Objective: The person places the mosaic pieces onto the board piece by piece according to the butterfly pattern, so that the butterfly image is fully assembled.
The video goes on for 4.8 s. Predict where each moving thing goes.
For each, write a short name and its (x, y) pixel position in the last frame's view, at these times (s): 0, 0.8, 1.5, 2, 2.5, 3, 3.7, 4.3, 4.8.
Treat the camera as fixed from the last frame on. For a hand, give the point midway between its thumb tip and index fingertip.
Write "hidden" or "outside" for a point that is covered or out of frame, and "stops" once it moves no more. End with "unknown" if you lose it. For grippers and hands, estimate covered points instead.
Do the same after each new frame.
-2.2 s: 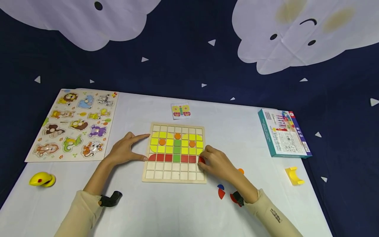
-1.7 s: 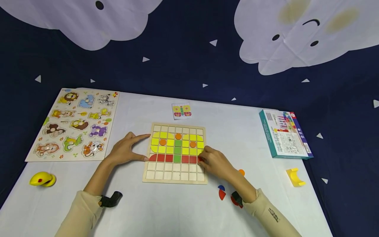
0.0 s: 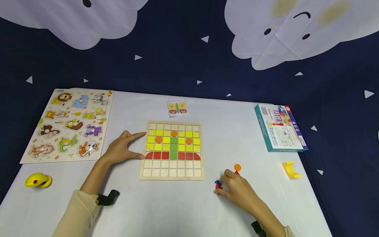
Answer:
red quarter-circle tile: (218, 188) (217, 190) (193, 177) (172, 171) (155, 165) (148, 163) stops
right hand: (219, 189) (219, 193) (196, 180) (175, 174) (159, 167) (151, 165) (151, 165) (198, 163) (234, 166)

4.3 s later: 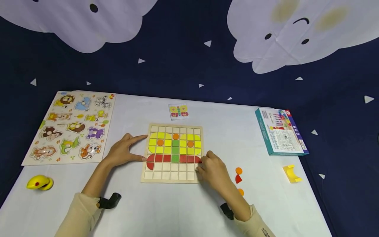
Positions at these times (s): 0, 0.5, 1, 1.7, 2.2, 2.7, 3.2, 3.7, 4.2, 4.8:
orange round tile: (239, 170) (239, 170) (239, 170) (223, 165) (193, 162) (169, 165) (159, 166) stops
right hand: (200, 166) (236, 169) (241, 172) (224, 166) (195, 166) (171, 168) (162, 169) (158, 167) (177, 167) (220, 178)

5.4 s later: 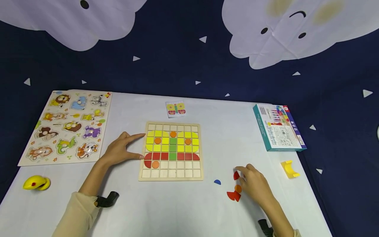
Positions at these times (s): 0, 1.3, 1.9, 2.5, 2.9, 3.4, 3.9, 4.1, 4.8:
red quarter-circle tile: (236, 176) (236, 176) (233, 174) (229, 174) (228, 173) (227, 174) (228, 174) (224, 172) (190, 164)
right hand: (239, 175) (237, 179) (233, 176) (230, 176) (229, 175) (228, 177) (227, 176) (223, 175) (190, 167)

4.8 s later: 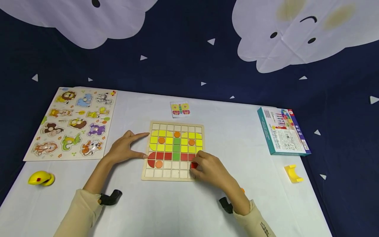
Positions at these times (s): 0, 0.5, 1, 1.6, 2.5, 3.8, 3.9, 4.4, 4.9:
red quarter-circle tile: (194, 165) (173, 163) (167, 163) stops
blue semicircle tile: (221, 184) (221, 184) (221, 184) (221, 184) (220, 183) (217, 184) (217, 184) (206, 177) (186, 166)
right hand: (194, 168) (174, 166) (167, 165) (170, 167) (221, 185) (219, 187) (218, 186) (208, 178) (188, 169)

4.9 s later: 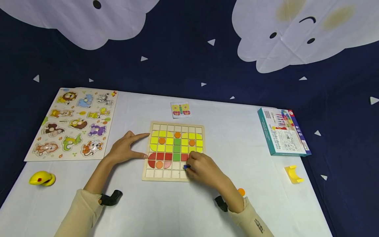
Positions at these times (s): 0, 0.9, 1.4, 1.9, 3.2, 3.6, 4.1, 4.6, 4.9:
blue semicircle tile: (187, 167) (175, 163) stops
red quarter-circle tile: hidden hidden hidden hidden (214, 182) (198, 172) (187, 165) stops
right hand: (188, 169) (177, 163) (194, 170) (228, 190) (216, 185) (201, 174) (190, 168) (186, 166) (194, 170)

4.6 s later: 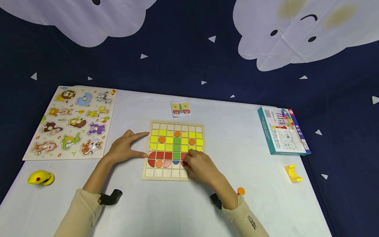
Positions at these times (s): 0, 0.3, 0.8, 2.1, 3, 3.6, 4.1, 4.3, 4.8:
orange round tile: (241, 191) (241, 191) hidden (234, 183) (194, 166) stops
right hand: (186, 165) (194, 169) (230, 184) (234, 185) (195, 167) (193, 166) (219, 177) (230, 185) (241, 201)

